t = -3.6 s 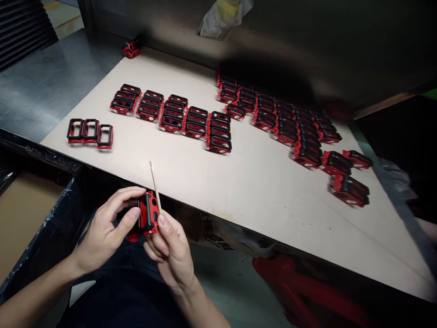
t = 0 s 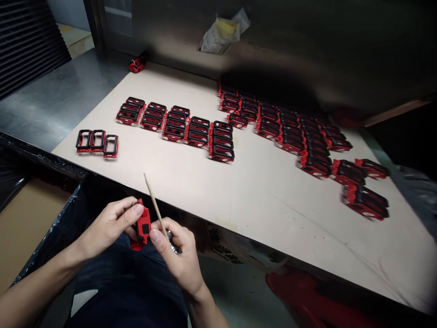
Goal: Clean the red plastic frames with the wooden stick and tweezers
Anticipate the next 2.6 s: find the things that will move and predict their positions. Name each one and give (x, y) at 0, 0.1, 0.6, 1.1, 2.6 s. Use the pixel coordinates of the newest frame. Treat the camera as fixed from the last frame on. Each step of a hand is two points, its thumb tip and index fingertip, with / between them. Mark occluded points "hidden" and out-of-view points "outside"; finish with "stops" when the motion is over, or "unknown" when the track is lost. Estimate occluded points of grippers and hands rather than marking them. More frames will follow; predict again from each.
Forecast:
thin wooden stick: (156, 209) (159, 204) (160, 197) (209, 199) (243, 276)
left hand: (146, 205)/(144, 221) (148, 205)/(145, 216) (150, 210)/(142, 220) (151, 211)/(143, 222) (145, 220)/(135, 221)
right hand: (148, 228)/(147, 239) (153, 225)/(151, 239) (161, 219)/(153, 237) (189, 229)/(179, 243) (177, 239)/(168, 237)

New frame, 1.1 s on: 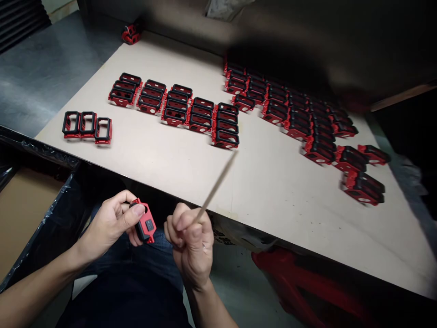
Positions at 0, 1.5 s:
thin wooden stick: (214, 189) (253, 274)
left hand: (149, 202)/(141, 213) (143, 211)/(132, 213)
right hand: (192, 222)/(180, 236) (178, 232)/(168, 231)

